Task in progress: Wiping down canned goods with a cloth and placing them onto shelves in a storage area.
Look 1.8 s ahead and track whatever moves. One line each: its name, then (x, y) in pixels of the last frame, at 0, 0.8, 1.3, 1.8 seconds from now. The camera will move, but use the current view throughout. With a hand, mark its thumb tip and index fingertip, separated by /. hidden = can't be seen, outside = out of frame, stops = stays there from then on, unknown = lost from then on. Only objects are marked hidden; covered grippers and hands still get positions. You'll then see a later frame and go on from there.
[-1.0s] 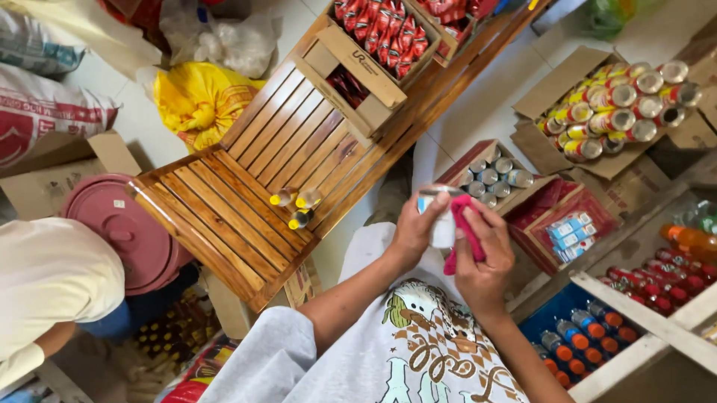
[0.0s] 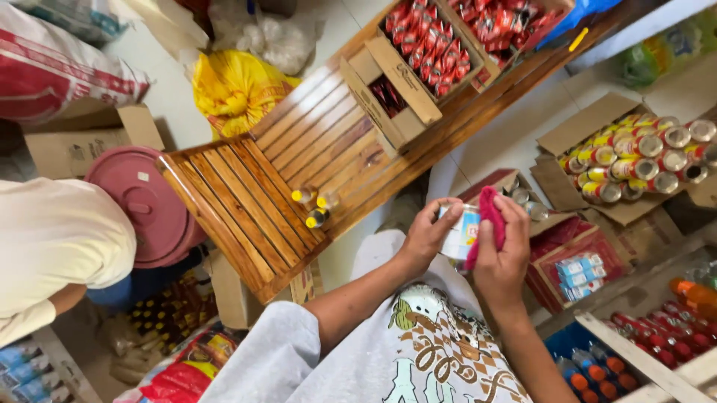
small can with blue and white label: (462, 233) (423, 184) (446, 184) (432, 195)
pink cloth: (490, 224) (444, 210) (467, 208) (456, 205)
left hand: (464, 207)/(464, 202) (411, 165)/(428, 156) (443, 163)/(457, 155) (429, 172)/(444, 163)
right hand: (485, 220)/(492, 197) (431, 219)/(439, 184) (460, 211)/(479, 174) (448, 209)/(465, 172)

